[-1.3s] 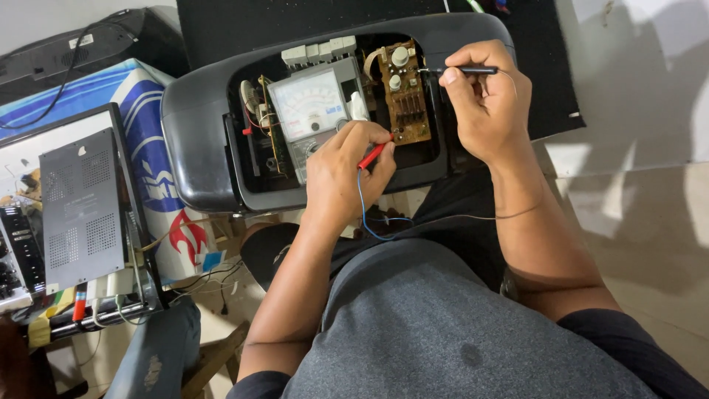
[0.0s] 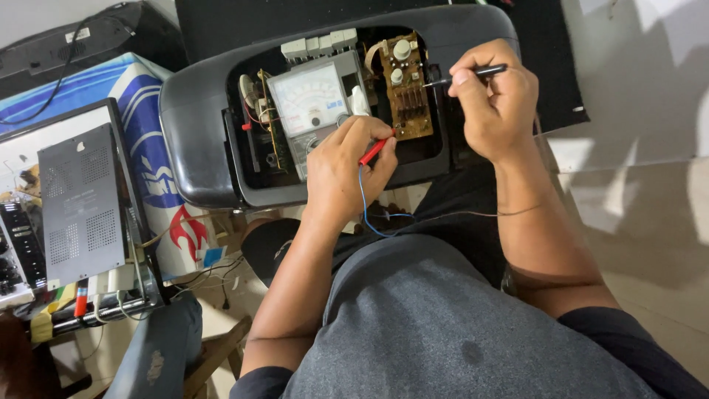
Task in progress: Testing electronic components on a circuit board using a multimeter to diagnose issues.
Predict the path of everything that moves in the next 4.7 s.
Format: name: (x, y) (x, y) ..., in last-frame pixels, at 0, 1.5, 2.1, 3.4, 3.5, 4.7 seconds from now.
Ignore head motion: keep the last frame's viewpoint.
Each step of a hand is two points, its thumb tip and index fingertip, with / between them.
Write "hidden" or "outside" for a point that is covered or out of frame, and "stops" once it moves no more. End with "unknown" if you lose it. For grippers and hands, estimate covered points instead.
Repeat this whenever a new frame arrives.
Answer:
red multimeter probe: (374, 151) (375, 151) (387, 163) stops
black multimeter probe: (472, 74) (461, 100) (460, 101) (452, 105) (451, 106) (463, 101)
left hand: (385, 141)/(387, 137) (387, 142)/(387, 138) (405, 152)/(399, 152) stops
right hand: (462, 69)/(452, 76) (448, 95)/(443, 112) (447, 96)/(444, 113) (438, 101)/(434, 115) (435, 104)/(431, 116) (449, 97)/(442, 109)

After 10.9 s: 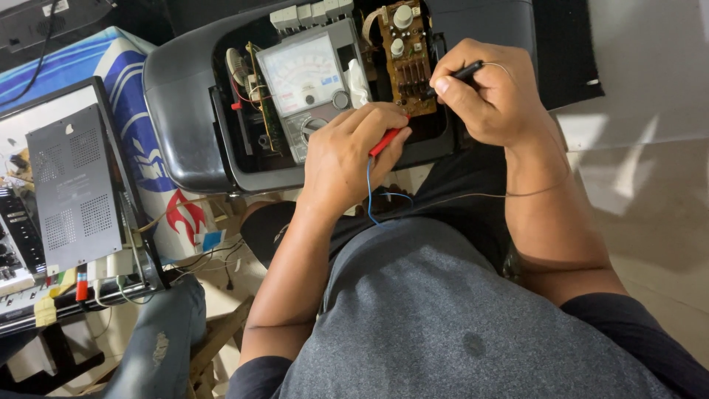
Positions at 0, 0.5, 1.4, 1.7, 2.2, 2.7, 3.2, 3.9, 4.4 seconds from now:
right hand: (440, 73)/(438, 90) (439, 73)/(438, 91) (443, 75)/(442, 90) (443, 73)/(442, 93) (442, 74)/(441, 94) (444, 75)/(443, 95) (451, 69)/(446, 82) stops

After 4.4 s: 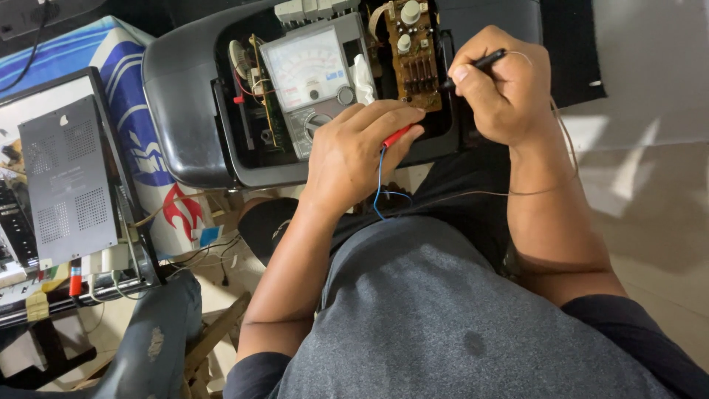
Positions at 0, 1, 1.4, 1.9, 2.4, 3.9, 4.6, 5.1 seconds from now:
black multimeter probe: (476, 67) (473, 67) (474, 67) (480, 67) (484, 71) (459, 39) (507, 18) (490, 28)
right hand: (461, 64)/(453, 79) (458, 64)/(453, 80) (458, 65)/(452, 79) (465, 66)/(455, 76) (468, 66)/(461, 81) (442, 94)/(430, 31) (467, 68)/(475, 11) (494, 32)/(473, 15)

